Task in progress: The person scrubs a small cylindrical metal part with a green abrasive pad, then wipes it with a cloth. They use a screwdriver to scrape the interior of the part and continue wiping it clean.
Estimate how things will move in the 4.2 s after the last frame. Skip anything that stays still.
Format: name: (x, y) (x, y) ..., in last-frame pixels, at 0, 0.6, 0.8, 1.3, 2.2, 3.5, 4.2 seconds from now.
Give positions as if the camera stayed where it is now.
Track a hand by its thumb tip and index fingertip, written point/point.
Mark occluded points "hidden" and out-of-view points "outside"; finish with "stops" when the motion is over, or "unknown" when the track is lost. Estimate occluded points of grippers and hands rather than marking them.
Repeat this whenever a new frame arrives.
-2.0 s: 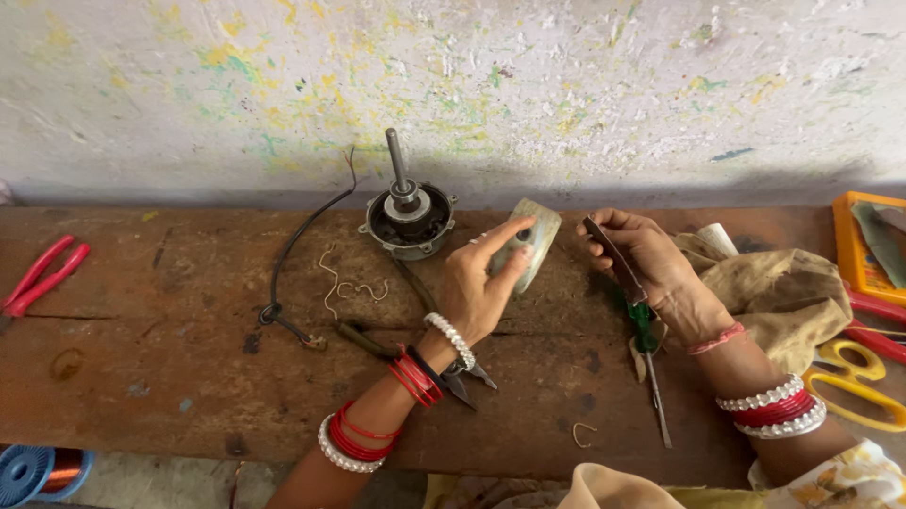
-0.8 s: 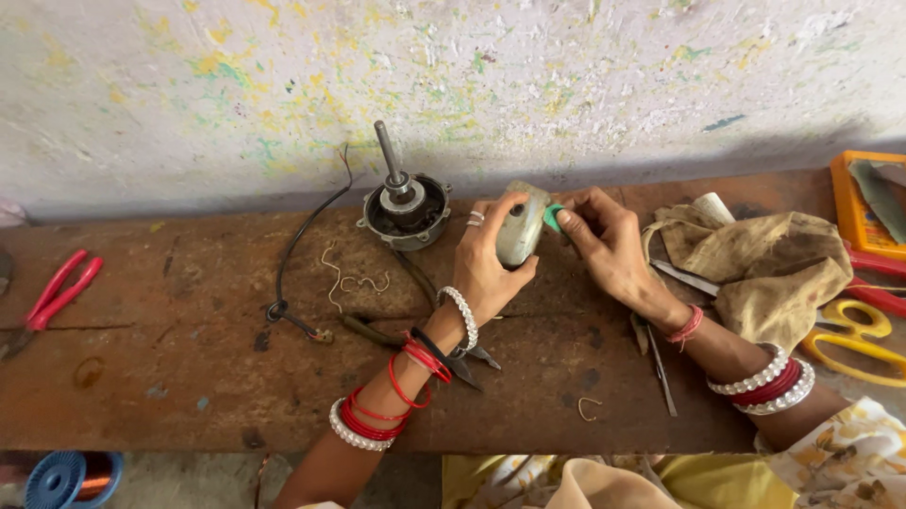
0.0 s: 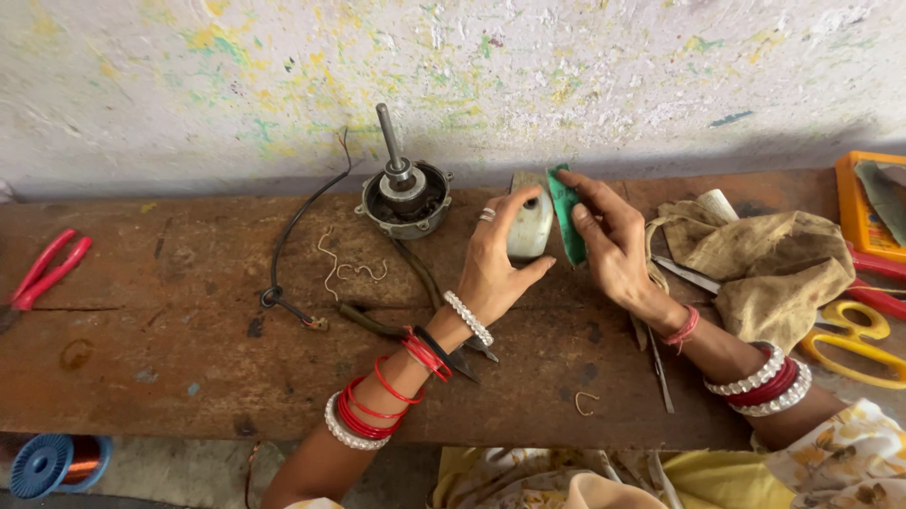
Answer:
round grey metal motor cover: (531, 219) (521, 222) (520, 224) (519, 227) (526, 234) stops
green-backed sandpaper strip: (565, 215) (549, 230) (546, 234) (546, 224) (546, 218) (562, 201) (569, 208)
left hand: (552, 260)/(535, 190) (522, 224)/(501, 189) (523, 228)/(536, 228) (516, 218)/(531, 236) (528, 204)/(535, 236) (483, 191)/(509, 220) (495, 194)/(498, 197)
right hand: (575, 207)/(563, 173) (541, 242)/(551, 190) (534, 259)/(548, 194) (546, 236)/(543, 182) (551, 222)/(544, 176) (570, 206)/(572, 187) (573, 202)/(567, 202)

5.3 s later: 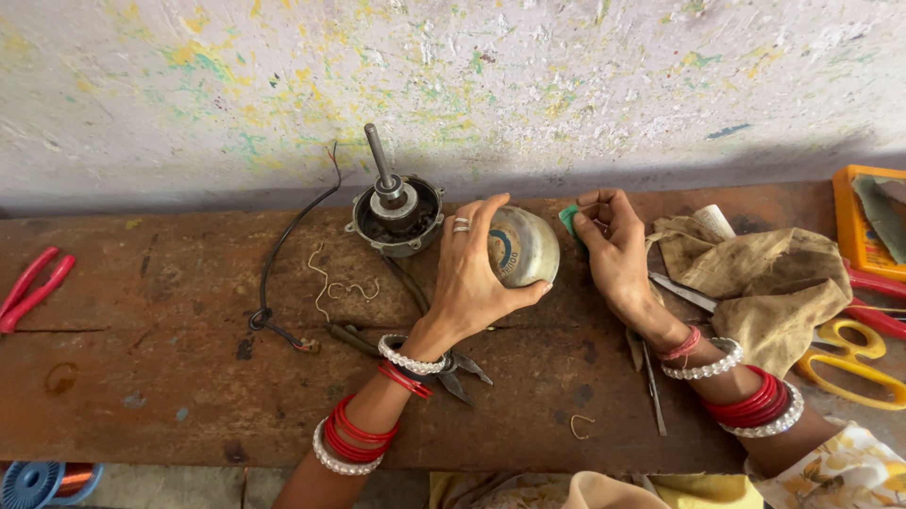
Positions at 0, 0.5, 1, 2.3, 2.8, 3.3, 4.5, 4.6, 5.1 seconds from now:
green-backed sandpaper strip: (572, 223) (569, 230) (568, 231) (574, 229) (559, 222) (537, 231) (558, 262) (550, 250) (548, 239)
left hand: (543, 285)/(503, 195) (545, 282)/(500, 196) (540, 285)/(508, 205) (497, 240)/(507, 208) (551, 281)/(504, 201) (538, 293)/(498, 200) (537, 304)/(514, 215) (537, 304)/(515, 214) (538, 303)/(511, 206)
right hand: (580, 216)/(583, 208) (582, 226)/(569, 200) (571, 220)/(567, 208) (579, 216)/(558, 205) (567, 223)/(561, 224) (548, 241)/(538, 227) (543, 241)/(546, 222) (545, 240)/(548, 228) (539, 247)/(537, 218)

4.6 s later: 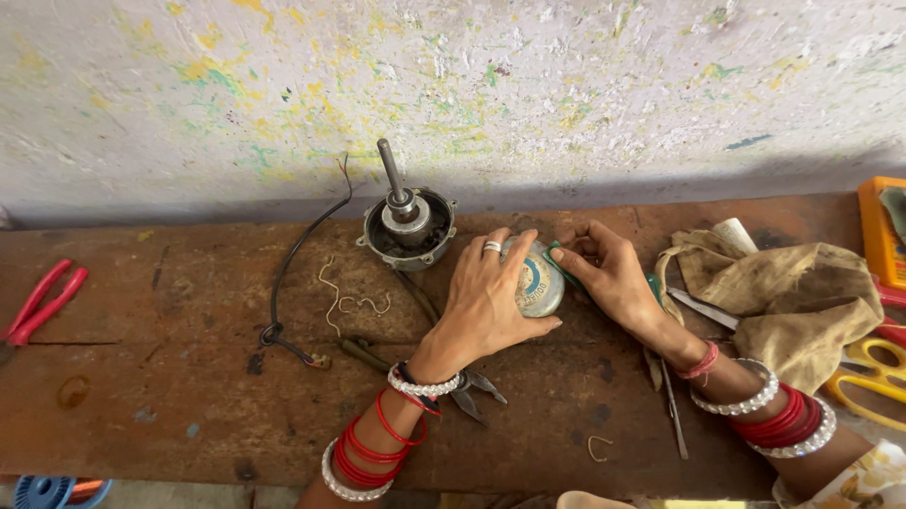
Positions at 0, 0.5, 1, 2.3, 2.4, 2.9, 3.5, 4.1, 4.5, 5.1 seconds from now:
green-backed sandpaper strip: (563, 266) (562, 255) (559, 242) (561, 286) (576, 306) (581, 299) (559, 272) (593, 260) (580, 247) (553, 273)
left hand: (550, 322)/(528, 230) (551, 321)/(524, 222) (548, 323)/(529, 221) (549, 327)/(521, 220) (549, 324)/(521, 213) (549, 323)/(525, 214) (550, 326)/(525, 215) (547, 346)/(551, 230) (542, 339)/(521, 224) (550, 321)/(522, 232)
right hand: (558, 256)/(561, 243) (553, 263)/(550, 234) (571, 248)/(563, 238) (544, 246)/(561, 251) (555, 260)/(575, 267) (559, 257)/(575, 265) (541, 233)/(557, 239) (597, 232)/(593, 241) (581, 250)/(590, 242) (556, 262)/(571, 262)

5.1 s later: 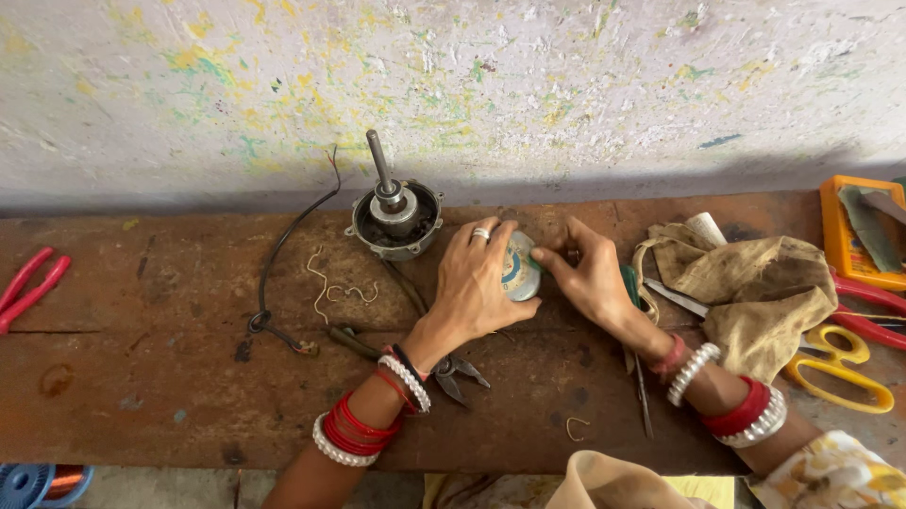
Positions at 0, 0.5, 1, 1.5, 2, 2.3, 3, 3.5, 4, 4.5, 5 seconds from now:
round grey metal motor cover: (515, 267) (518, 271) (518, 270) (520, 269) (523, 271) (534, 283) (511, 265) (509, 266) (509, 268) (510, 265) (516, 265)
green-backed sandpaper strip: (537, 262) (531, 245) (535, 258) (539, 272) (543, 285) (552, 244) (561, 253) (531, 275) (530, 288) (534, 306) hidden
left hand: (533, 307)/(507, 222) (530, 306)/(518, 227) (531, 310)/(515, 227) (532, 305)/(517, 223) (530, 310)/(517, 225) (545, 322)/(537, 231) (536, 310)/(498, 208) (534, 310)/(499, 214) (535, 307)/(500, 217) (526, 306)/(501, 215) (526, 310)/(506, 215)
right hand: (539, 251)/(554, 251) (531, 240)/(547, 243) (535, 242)/(546, 243) (543, 266)/(553, 262) (541, 271)/(554, 271) (544, 223)/(554, 224) (559, 236)/(549, 222) (530, 253)/(529, 228) (517, 266)/(523, 230) (533, 282)/(541, 239) (537, 256)/(532, 224)

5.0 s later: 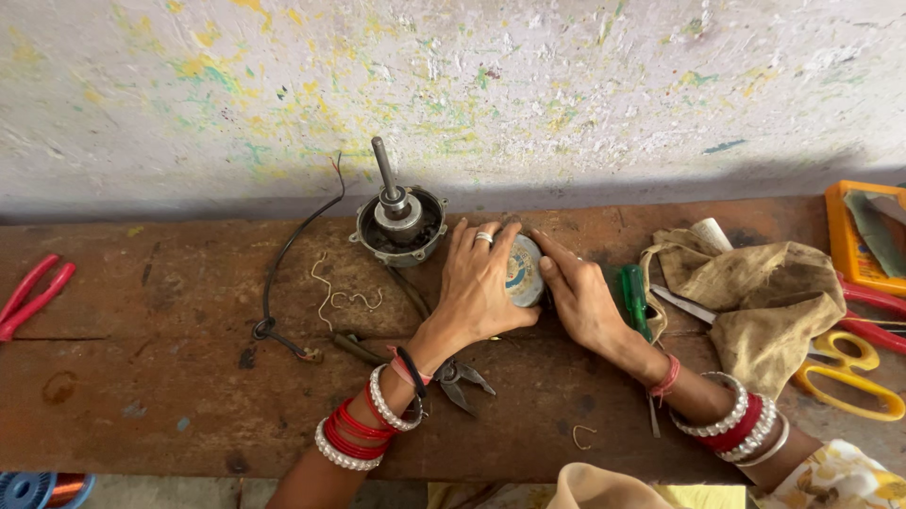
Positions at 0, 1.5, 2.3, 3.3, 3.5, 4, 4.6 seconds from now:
green-backed sandpaper strip: hidden (546, 269) (544, 281) (575, 249) (573, 247) (540, 268) (543, 283)
left hand: (531, 316)/(511, 221) (525, 325)/(510, 215) (528, 322)/(514, 215) (546, 319)/(504, 226) (531, 324)/(530, 236) (531, 328)/(521, 221) (529, 325)/(524, 226)
right hand: (543, 262)/(537, 231) (546, 269)/(534, 250) (546, 279)/(532, 264) (576, 244)/(581, 230) (579, 241)/(574, 235) (546, 269)/(550, 253) (544, 284)/(547, 275)

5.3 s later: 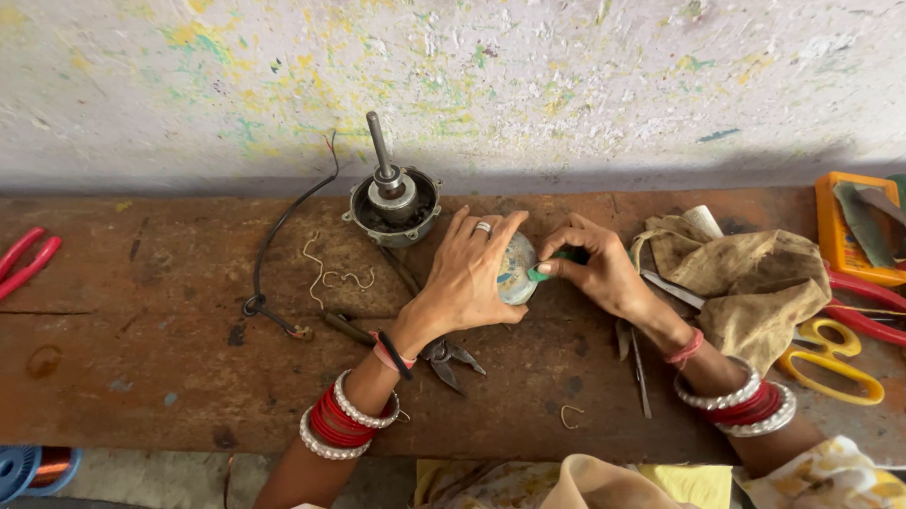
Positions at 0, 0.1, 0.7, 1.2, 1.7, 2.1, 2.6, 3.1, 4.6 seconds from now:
right hand: (537, 279)/(537, 265) (530, 286)/(529, 277) (546, 272)/(545, 259) (537, 287)/(540, 272) (522, 297)/(526, 279) (533, 289)/(538, 277) (542, 281)/(553, 266) (547, 289)/(554, 268) (532, 289)/(538, 275)

